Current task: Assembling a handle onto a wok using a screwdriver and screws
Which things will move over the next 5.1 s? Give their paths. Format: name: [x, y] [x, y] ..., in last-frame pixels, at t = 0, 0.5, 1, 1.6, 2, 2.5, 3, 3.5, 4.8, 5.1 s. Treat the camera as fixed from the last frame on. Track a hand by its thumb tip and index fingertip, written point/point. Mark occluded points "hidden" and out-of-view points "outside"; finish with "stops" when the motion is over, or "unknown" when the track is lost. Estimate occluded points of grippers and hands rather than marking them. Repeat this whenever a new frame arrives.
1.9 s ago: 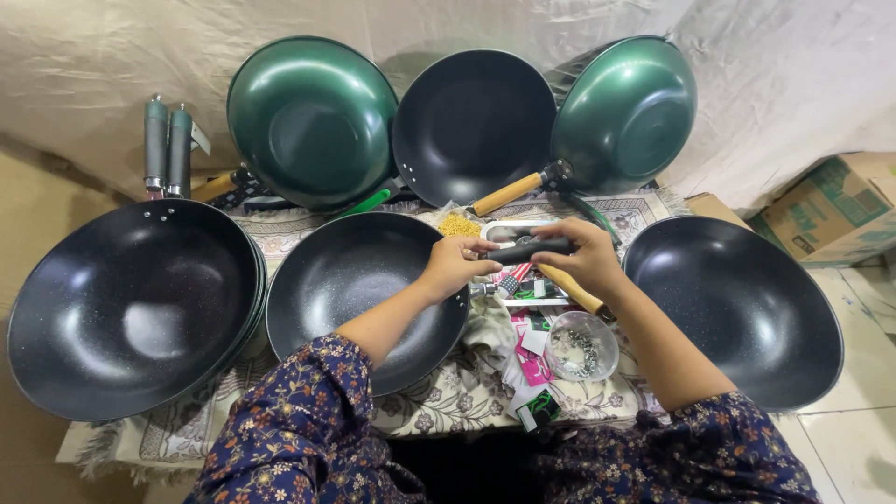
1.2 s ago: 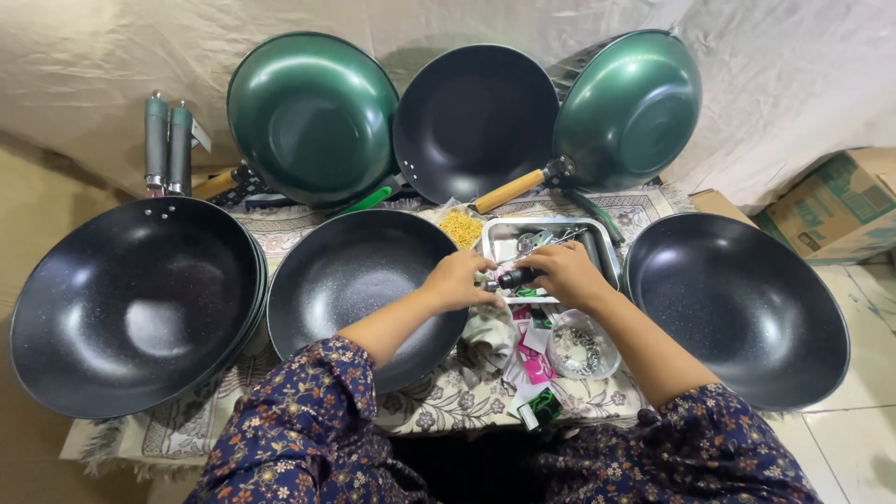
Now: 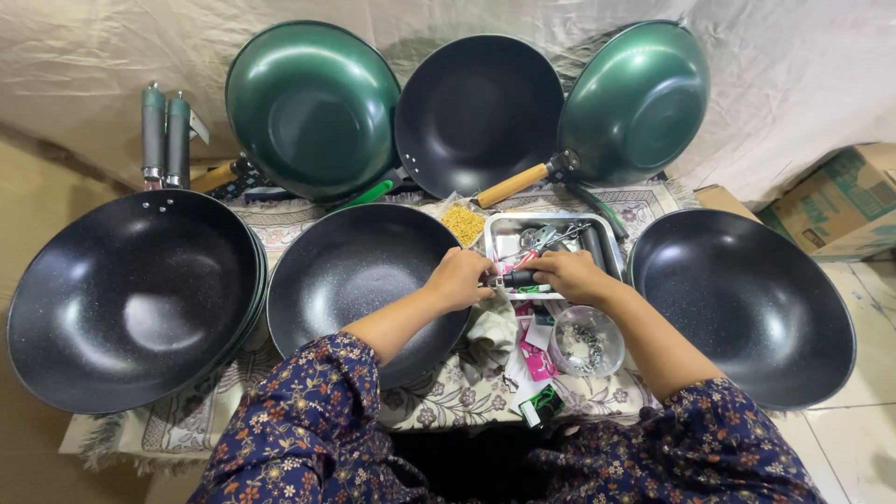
left hand: [491, 295]/[493, 273] [490, 294]/[493, 275] [491, 294]/[492, 274] [504, 290]/[502, 274] [502, 289]/[499, 275] [507, 291]/[502, 274] [523, 254]/[524, 249] [546, 261]/[548, 245] [544, 278]/[549, 272] [543, 281]/[546, 274]
right hand: [534, 277]/[523, 269] [533, 274]/[521, 271] [522, 297]/[518, 272] [521, 297]/[514, 270] [565, 290]/[561, 264] [569, 255]/[571, 242] [572, 263]/[561, 251] [571, 237]/[560, 235] [598, 213]/[600, 212] [600, 217]/[605, 214]

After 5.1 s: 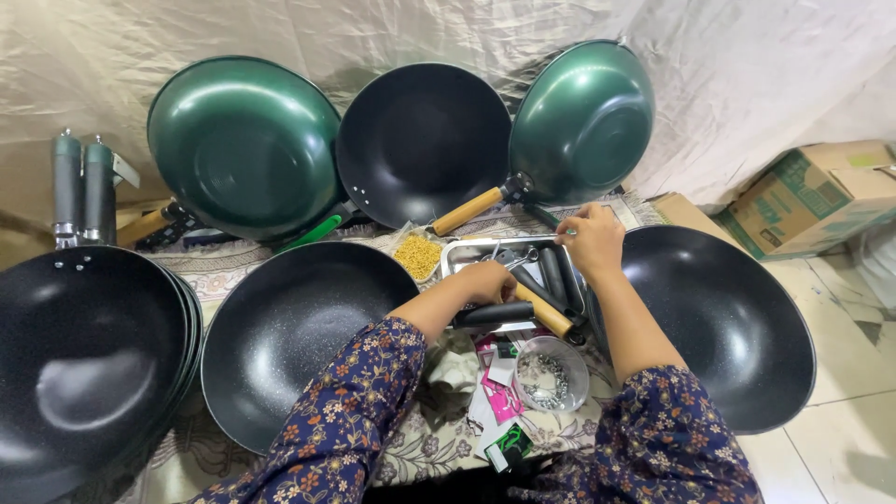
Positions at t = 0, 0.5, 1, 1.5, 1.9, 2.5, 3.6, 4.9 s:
left hand: [504, 309]/[507, 301] [496, 254]/[490, 244] [478, 243]/[479, 241] [493, 274]/[486, 273] [496, 282]/[475, 271] [490, 300]/[477, 275] [496, 281]/[480, 281] [488, 231]/[479, 254]
right hand: [556, 239]/[561, 236] [544, 243]/[547, 241] [517, 279]/[517, 277] [521, 273]/[520, 268] [525, 271]/[514, 262] [522, 269]/[518, 256] [529, 266]/[524, 261] [551, 219]/[551, 213]

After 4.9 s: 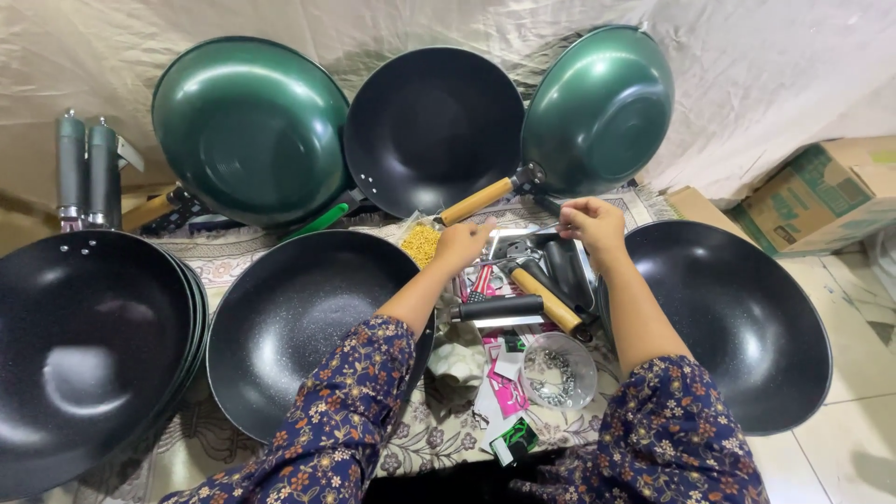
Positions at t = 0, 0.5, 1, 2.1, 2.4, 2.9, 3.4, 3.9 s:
long metal eye bolt: [532, 232] [546, 226] [543, 228] [521, 221] stops
loose wooden handle: [546, 300] [546, 300] [546, 300] [540, 295] [535, 286] [530, 282] hidden hidden
left hand: [500, 222]/[489, 245] [490, 236]/[491, 240] [516, 244]/[506, 217] [506, 245]/[503, 243] [504, 246]/[500, 243] [504, 247]/[503, 247] [498, 243]/[496, 242] [497, 247]/[495, 244]
right hand: [563, 211]/[564, 204] [585, 196]/[587, 195] [580, 186]/[580, 185] [517, 296]/[530, 259] [528, 295]/[527, 255] [526, 289]/[523, 260] [515, 293]/[508, 279] [518, 293]/[510, 279]

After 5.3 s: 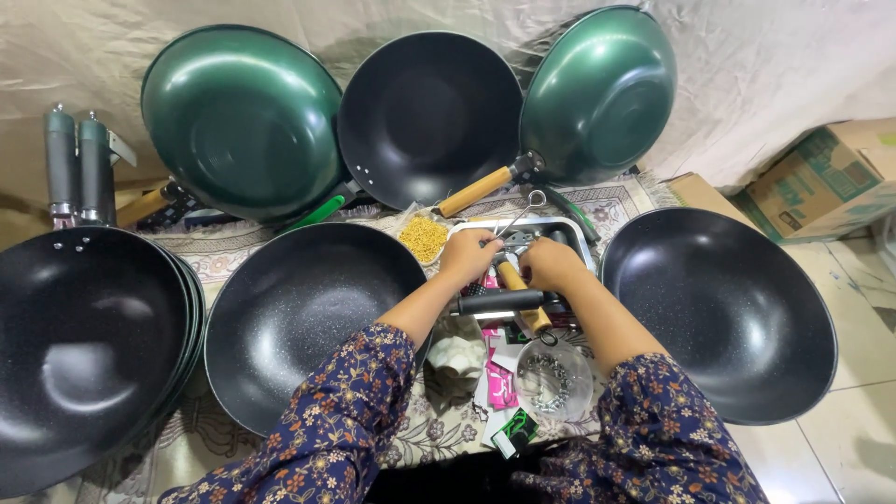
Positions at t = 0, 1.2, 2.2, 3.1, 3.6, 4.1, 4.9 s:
green handle end cap: hidden hidden [483, 248] [461, 224] [462, 228] [460, 230] [499, 256]
long metal eye bolt: [517, 216] [518, 218] [492, 204] [460, 204] [460, 208] [459, 213] [516, 233]
left hand: [500, 242]/[499, 240] [500, 244]/[499, 240] [487, 223]/[501, 229] [482, 203]/[479, 209] [483, 208]/[482, 210] [482, 210]/[482, 218] [514, 223]/[518, 235]
right hand: [528, 282]/[525, 276] [521, 266]/[512, 257] [523, 265]/[525, 261] [517, 232]/[521, 234] [521, 230]/[526, 232] [516, 223]/[526, 225] [518, 205]/[522, 230]

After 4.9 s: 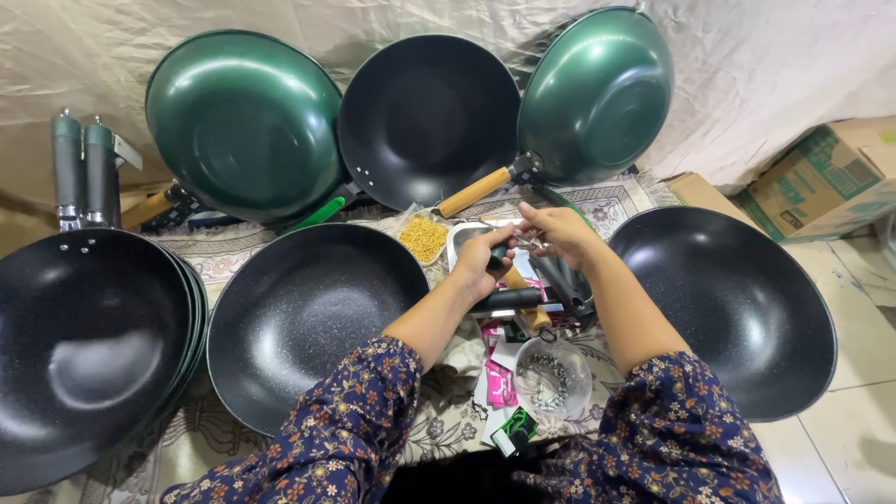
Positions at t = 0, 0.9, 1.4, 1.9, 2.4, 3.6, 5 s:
green handle end cap: [498, 253] [509, 263] [505, 250] [499, 239] [498, 231] [492, 231] [497, 219]
long metal eye bolt: [515, 231] [533, 239] [536, 234] [535, 228] [545, 218] [557, 209] [462, 215]
left hand: [513, 221]/[518, 233] [541, 234]/[536, 256] [547, 259]/[546, 242] [505, 258]/[497, 212] [510, 248]/[503, 221] [502, 246]/[492, 210] [484, 208]/[477, 206]
right hand: [517, 203]/[521, 228] [521, 215]/[522, 207] [534, 205]/[538, 202] [554, 195]/[560, 191] [582, 194]/[593, 192] [596, 186]/[611, 182] [516, 215]/[521, 211]

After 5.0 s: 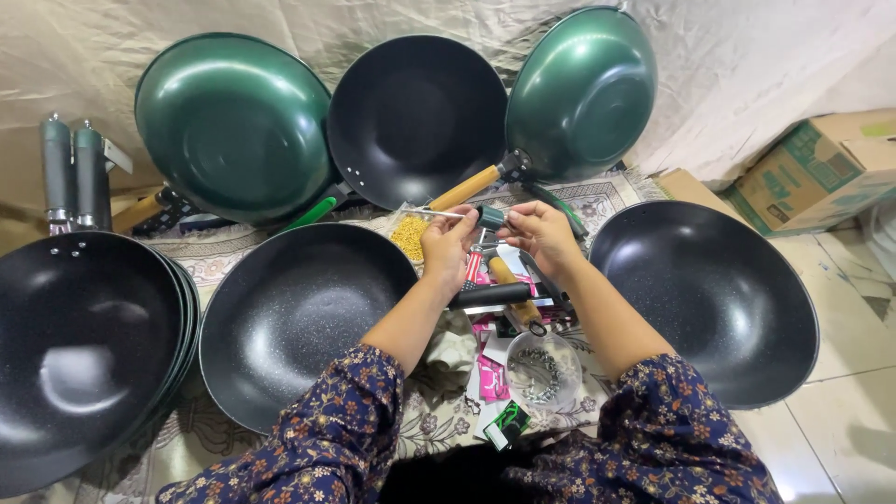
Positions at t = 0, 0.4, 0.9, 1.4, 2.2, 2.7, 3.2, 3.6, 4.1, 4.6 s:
dark grey handle grip: [491, 295] [491, 295] [496, 290] [491, 263] [490, 262] [490, 261] [491, 265] stops
green handle end cap: [490, 218] [525, 224] [580, 228] [600, 231] [561, 238] [533, 247] [531, 252] stops
long metal eye bolt: [455, 216] [492, 230] [543, 239] [566, 238] [543, 244] [555, 239] [552, 246] stops
left hand: [476, 208]/[469, 206] [507, 233]/[503, 217] [517, 318]/[515, 265] [494, 282]/[487, 260] [491, 281]/[484, 258] [490, 281]/[484, 257] [491, 285]/[488, 259] [525, 278]/[517, 244] [524, 272]/[515, 247] [478, 287]/[474, 253]
right hand: [508, 214]/[514, 210] [538, 210]/[539, 203] [592, 208]/[595, 207] [617, 210]/[620, 211] [580, 214]/[584, 215] [557, 222]/[560, 223] [549, 229]/[552, 230] [548, 236]/[551, 236] [552, 246]/[550, 238] [556, 242]/[550, 234]

